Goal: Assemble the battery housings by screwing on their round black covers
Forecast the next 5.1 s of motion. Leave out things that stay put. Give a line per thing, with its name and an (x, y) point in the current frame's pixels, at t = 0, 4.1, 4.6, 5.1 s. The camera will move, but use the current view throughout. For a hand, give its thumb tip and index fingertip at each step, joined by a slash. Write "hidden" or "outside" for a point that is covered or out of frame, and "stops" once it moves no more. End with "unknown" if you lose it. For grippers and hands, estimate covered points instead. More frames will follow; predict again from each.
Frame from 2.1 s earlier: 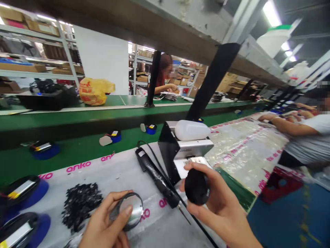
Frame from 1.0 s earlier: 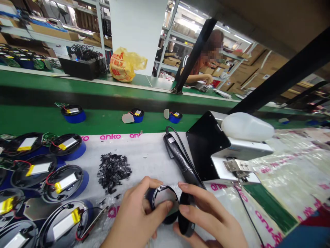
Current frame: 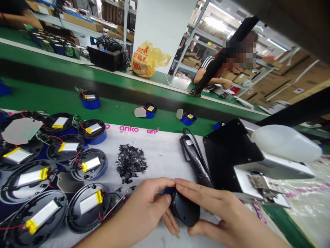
round blue and black battery housing: (171, 198) hidden hidden (177, 214)
round black cover: (186, 206) hidden hidden (193, 219)

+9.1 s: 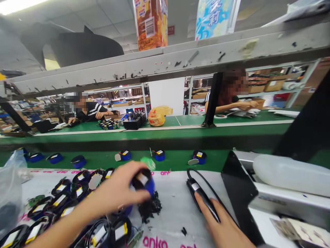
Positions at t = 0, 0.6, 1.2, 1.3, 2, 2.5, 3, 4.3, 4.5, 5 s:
black electric screwdriver: (203, 198) (206, 207) stops
round blue and black battery housing: (143, 182) outside outside outside outside outside outside outside outside outside
grey-backed circuit board: (148, 163) (162, 189) (182, 225) (182, 225) (184, 225) (184, 228) (184, 230) (182, 236) (185, 229) (196, 239)
left hand: (145, 189)/(149, 169) (161, 192)/(158, 194) (155, 202)/(154, 199) (156, 201)/(152, 196) (170, 213)/(165, 206) (170, 214)/(167, 215) (172, 215)/(168, 215) (177, 218)/(176, 233) (180, 219)/(181, 225) outside/(196, 236)
right hand: (217, 224)/(196, 194) (175, 209)/(181, 222) (184, 218)/(175, 213) (183, 218)/(175, 212) (183, 221)/(174, 214) (184, 226)/(175, 217) (185, 231)/(176, 220) (183, 230)/(173, 224) (186, 241)/(175, 216) outside/(183, 223)

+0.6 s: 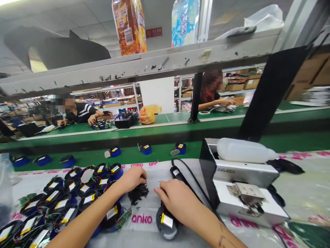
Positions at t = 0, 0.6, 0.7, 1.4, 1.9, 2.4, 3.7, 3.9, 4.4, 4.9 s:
round blue and black battery housing: (168, 222) (167, 217) stops
grey-backed circuit board: (146, 173) (162, 198) (162, 199) (163, 198) (162, 199) (162, 200) (161, 206) (164, 200) (172, 205) (179, 223)
left hand: (148, 179)/(145, 180) (143, 187)/(142, 184) (143, 185)/(140, 181) (152, 190)/(149, 186) (152, 191)/(151, 193) (153, 190)/(151, 193) (158, 194)/(157, 206) (160, 194)/(161, 198) (175, 241)/(174, 206) (167, 207)/(172, 202)
right hand: (157, 188)/(162, 198) (163, 193)/(158, 191) (162, 193)/(158, 191) (162, 195)/(157, 192) (163, 198)/(156, 193) (163, 201)/(156, 194) (163, 202)/(154, 197) (164, 209)/(156, 192) (174, 215)/(162, 196) (179, 232)/(167, 210)

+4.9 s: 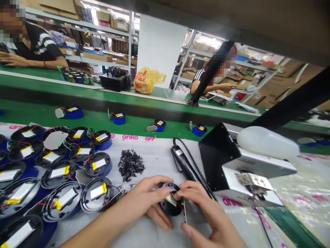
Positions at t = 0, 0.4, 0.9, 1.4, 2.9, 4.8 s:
grey-backed circuit board: (190, 211) (179, 201) (168, 199) (168, 197) (171, 200) hidden
left hand: (177, 193)/(173, 182) (179, 191)/(175, 190) (167, 187)/(172, 183) (171, 183)/(173, 184) (175, 188)/(172, 185) unknown
right hand: (185, 218)/(178, 197) (181, 207)/(177, 189) (175, 208)/(167, 199) (177, 202)/(165, 197) (182, 200)/(170, 193) outside/(325, 199)

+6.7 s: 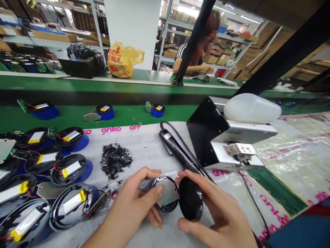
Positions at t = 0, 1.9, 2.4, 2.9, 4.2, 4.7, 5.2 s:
black electric screwdriver: (180, 154) (181, 155) hidden outside (323, 199) (297, 201) outside
round blue and black battery housing: (164, 194) (157, 191) (168, 185) (178, 180) (178, 184) (179, 185) (180, 186)
round black cover: (190, 198) (167, 193) (176, 187) (183, 182) (187, 186) stops
left hand: (167, 183)/(161, 179) (169, 192)/(167, 181) unknown
right hand: (179, 216)/(186, 173) (187, 164)/(183, 152) unknown

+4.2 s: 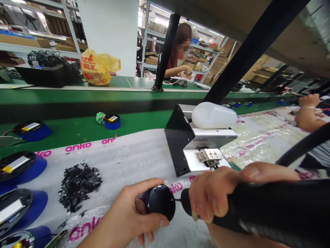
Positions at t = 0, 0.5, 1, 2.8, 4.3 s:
black electric screwdriver: (268, 210) (245, 211) hidden hidden hidden
round blue and black battery housing: (152, 203) (152, 205) (152, 207) (154, 212) (153, 212)
round black cover: (161, 203) (163, 204) (160, 204) (167, 215) (167, 217)
left hand: (170, 222)/(163, 183) (171, 224)/(167, 186) (169, 231)/(173, 190) outside/(176, 203) outside/(174, 199)
right hand: (206, 191)/(189, 157) (246, 190)/(218, 194) unknown

